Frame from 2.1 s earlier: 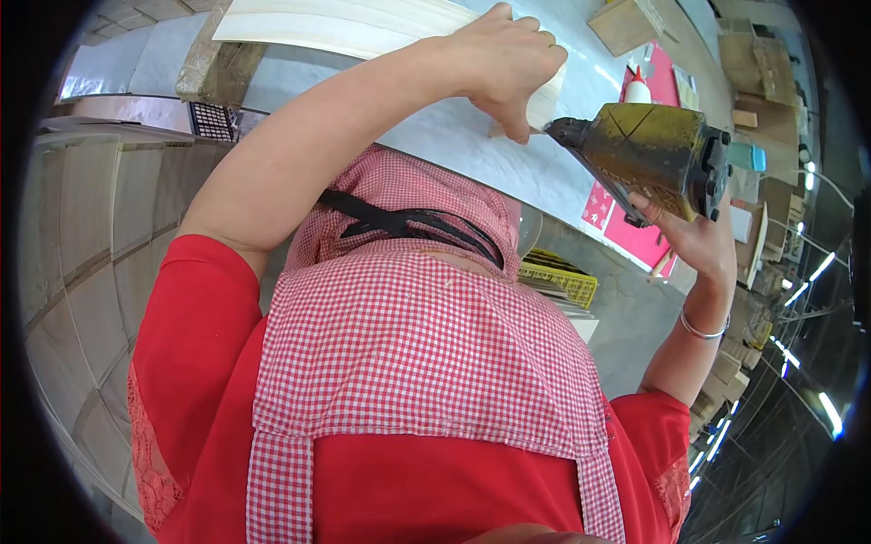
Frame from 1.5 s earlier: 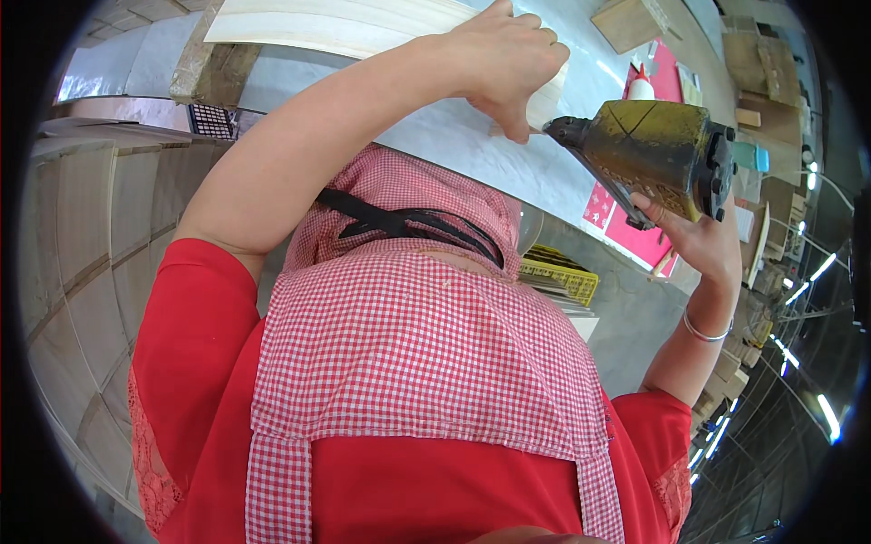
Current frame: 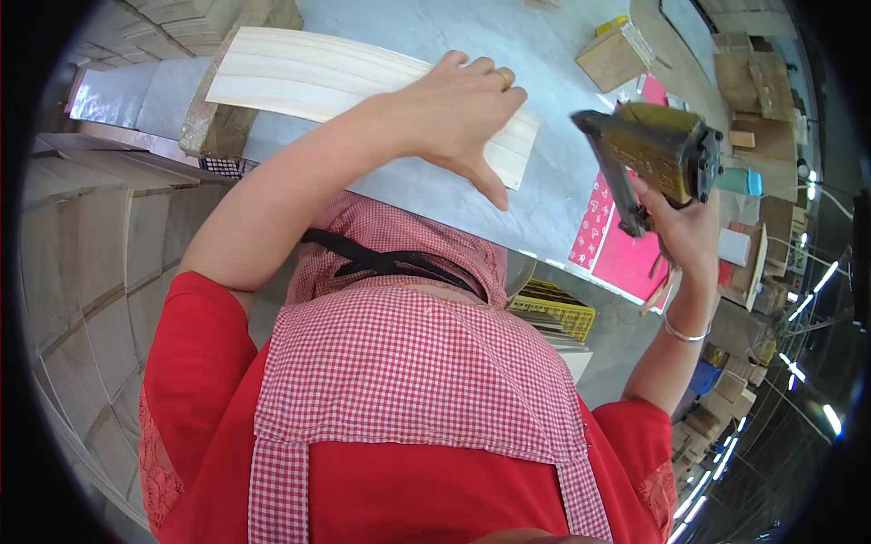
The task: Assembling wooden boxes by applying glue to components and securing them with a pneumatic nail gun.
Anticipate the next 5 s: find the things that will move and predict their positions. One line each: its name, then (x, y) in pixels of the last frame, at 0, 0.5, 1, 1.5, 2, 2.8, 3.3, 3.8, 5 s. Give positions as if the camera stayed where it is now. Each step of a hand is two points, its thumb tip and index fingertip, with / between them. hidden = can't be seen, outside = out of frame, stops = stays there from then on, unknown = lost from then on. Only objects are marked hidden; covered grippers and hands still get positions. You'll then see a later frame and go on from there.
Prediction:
yellow pneumatic nail gun: (653, 156) (655, 232) (659, 233) (672, 261) stops
long wooden board with end panel: (361, 87) (450, 111) (607, 48) (587, 33) (671, 70) (679, 101) (624, 86) (528, 43) (529, 89)
left hand: (485, 173)/(498, 96) (462, 128)/(471, 113) (551, 77)/(558, 58) (549, 84)/(539, 57) (574, 108)/(582, 97) (572, 113)/(583, 110) (584, 100)/(598, 102) (608, 123)/(609, 127) (522, 87)/(523, 73)
right hand: (636, 188)/(651, 169) (642, 258)/(664, 240) (642, 222)/(663, 216) (676, 123)/(720, 105) (660, 111)/(714, 101) (662, 136)/(744, 148) (652, 141)/(702, 140) (651, 152)/(678, 141) (619, 204)/(636, 196)

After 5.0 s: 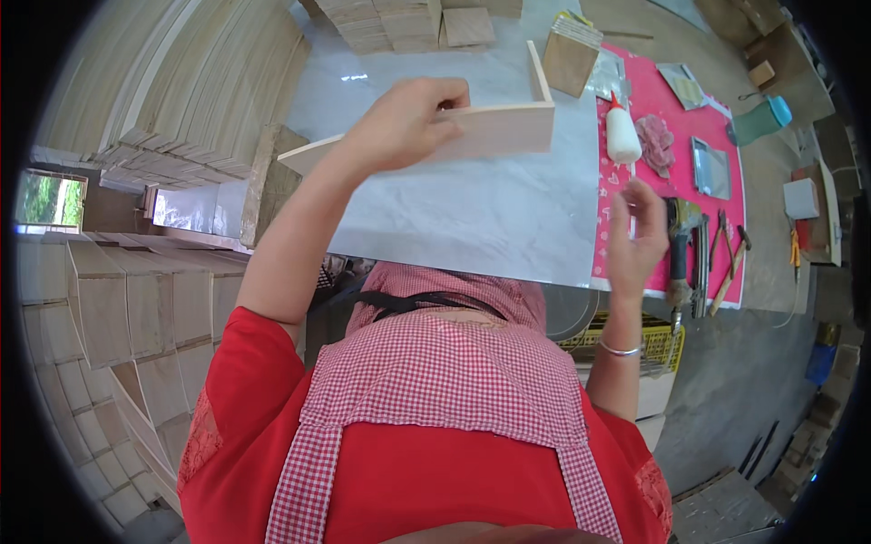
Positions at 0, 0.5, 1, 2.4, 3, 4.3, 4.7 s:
yellow pneumatic nail gun: (682, 234) (679, 228) (730, 224) (699, 326) (728, 308) (686, 237) (686, 240)
long wooden board with end panel: (456, 133) (433, 168) (417, 163) stops
left hand: (453, 134)/(449, 122) (433, 170)/(443, 142) (520, 252)/(546, 219) (619, 342)/(649, 312) (573, 344)/(572, 314) (585, 331)/(584, 319) (585, 335)/(584, 321)
right hand: (617, 200)/(633, 184) (665, 256)/(692, 243) (697, 242)/(701, 249) (667, 323)/(660, 330) (714, 309)/(698, 315) (692, 194)/(698, 198) (703, 192)/(705, 196)

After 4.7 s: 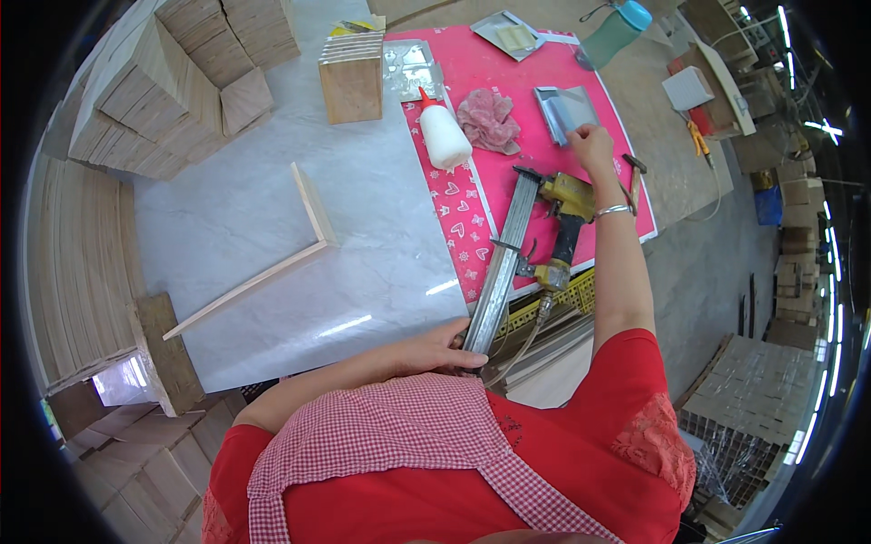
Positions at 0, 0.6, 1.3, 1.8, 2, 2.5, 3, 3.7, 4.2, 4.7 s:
yellow pneumatic nail gun: (559, 215) (562, 204) (562, 206) (562, 208) (560, 221) (554, 277) (441, 378) (215, 479) (193, 421) (176, 424)
long wooden board with end panel: (250, 283) (250, 283) (250, 283) (250, 283) (250, 283) (250, 283) (245, 286) (227, 304) (232, 306) (234, 307)
strip of silver nails: (561, 122) (528, 201) (520, 202) hidden hidden hidden hidden hidden hidden hidden
left hand: (488, 360)/(489, 333) (481, 352)/(486, 328) (483, 356)/(486, 330) (473, 370)/(476, 316) (468, 363)/(465, 317) (459, 336)/(453, 307) (281, 257)/(266, 238) (260, 253)/(256, 264) (257, 270)/(262, 270) (254, 268)/(247, 280)
right hand: (569, 134)/(573, 137) (528, 223)/(533, 212) (509, 222)/(520, 203) (524, 213)/(540, 196) (569, 213)/(589, 213) (548, 259)/(559, 254) (527, 267)/(538, 242) (456, 232)/(451, 170) (399, 247)/(382, 193) (372, 258)/(360, 210)

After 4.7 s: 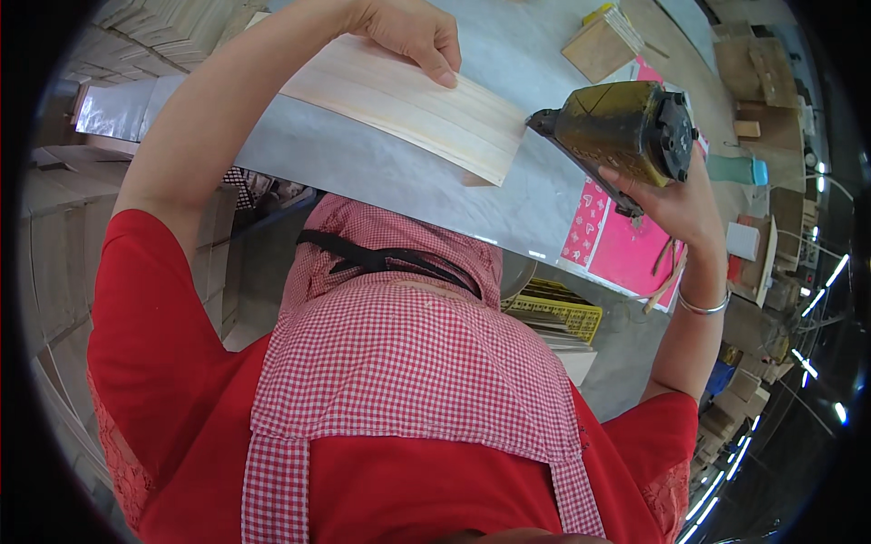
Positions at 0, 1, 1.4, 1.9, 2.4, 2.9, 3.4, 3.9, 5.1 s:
yellow pneumatic nail gun: (621, 135) (684, 205) (659, 230) (645, 233) stops
long wooden board with end panel: (395, 99) (398, 80) (483, 35) (451, 35) (446, 18) outside outside outside (426, 122)
pink cloth rag: (645, 151) (645, 151) (645, 151) (640, 143) (547, 183) (561, 140) (312, 153) (340, 47) (651, 158)
left hand: (452, 87)/(420, 90) (444, 61)/(428, 65) outside (340, 29)/(352, 22) (315, 15)/(332, 3) outside outside outside (349, 134)/(353, 122)
right hand: (605, 174)/(620, 140) (658, 226)/(672, 209) (641, 255)/(664, 241) (634, 148)/(648, 134) (514, 223)/(512, 194) (533, 163)/(531, 140) (325, 201)/(302, 188) (327, 92)/(313, 75) (579, 55)/(632, 71)

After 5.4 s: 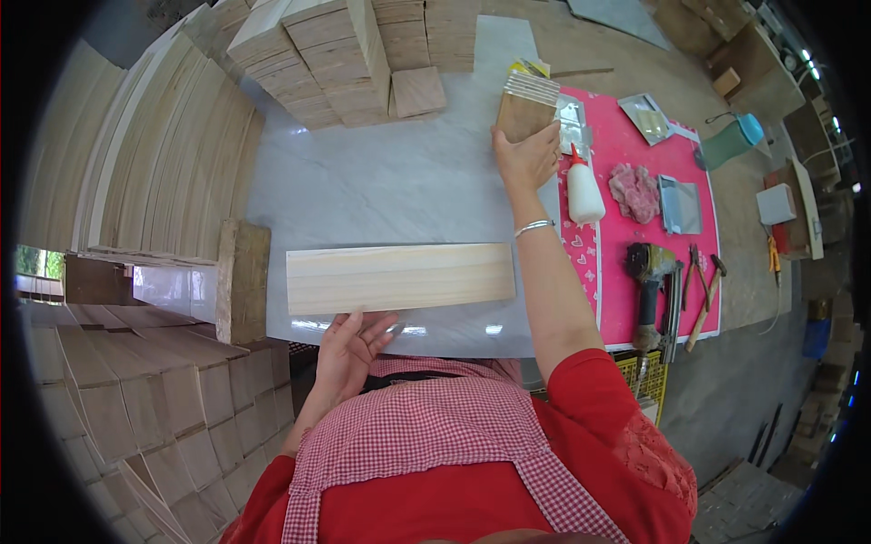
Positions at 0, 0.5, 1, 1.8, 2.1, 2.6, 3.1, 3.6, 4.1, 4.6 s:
long wooden board with end panel: (400, 277) (390, 276) (392, 266) (386, 257) (384, 254) (381, 253) (381, 254) (386, 252) (382, 265) (383, 257)
pink cloth rag: (634, 192) (634, 192) (634, 192) (634, 192) (634, 192) (634, 192) (634, 192) (634, 192) (623, 185) (652, 230)
small wooden end panel: (524, 120) (538, 235) (552, 281) (506, 266) (505, 267) (506, 270) (507, 273) (521, 274) (509, 275) (513, 271)
left hand: (355, 310)/(365, 301) (469, 313)/(471, 271) (492, 298)/(502, 234) (498, 305)/(509, 226) (492, 299)/(506, 227) (490, 299)/(502, 230) (488, 301)/(499, 230) (491, 297)/(504, 225) (484, 305)/(496, 234) (487, 303)/(500, 230)
right hand: (496, 129)/(559, 123) (544, 253)/(556, 245) (540, 296)/(556, 282) (485, 285)/(510, 243) (483, 286)/(508, 245) unknown

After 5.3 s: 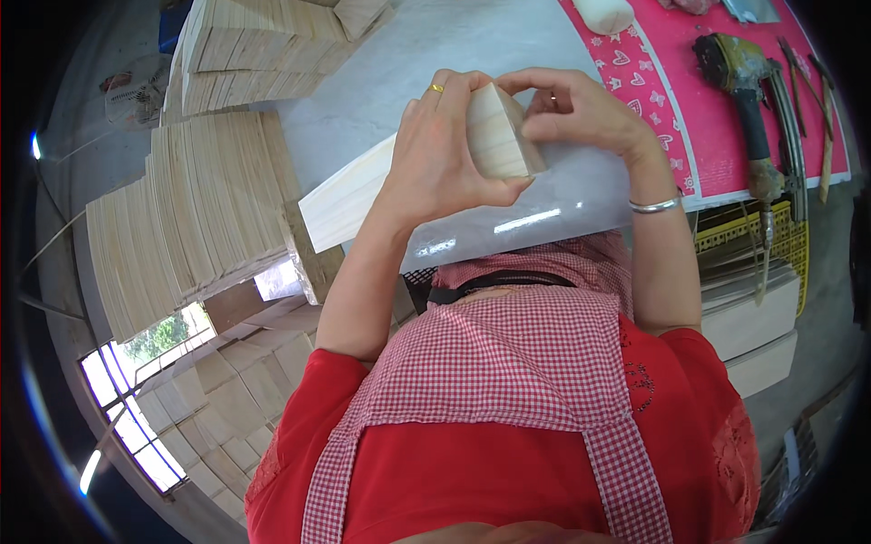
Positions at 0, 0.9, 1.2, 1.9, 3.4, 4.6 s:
yellow pneumatic nail gun: (742, 84) (742, 84) (742, 84) (742, 84) (742, 84) (607, 131)
long wooden board with end panel: (381, 177) (381, 178) (384, 178) (391, 174) (386, 175) (405, 148)
small wooden end panel: (523, 129) (520, 124) (519, 125) (541, 152) hidden (543, 154)
left hand: (515, 179)/(488, 88) (519, 175)/(489, 87) (520, 171)/(488, 82) (525, 164)/(491, 76) (524, 167)/(488, 79) (547, 153)/(512, 62)
right hand: (516, 123)/(502, 103) (531, 174)/(509, 93) (549, 225)/(528, 150) (530, 153)/(520, 107) (683, 148)/(698, 148) (641, 188)/(643, 102)

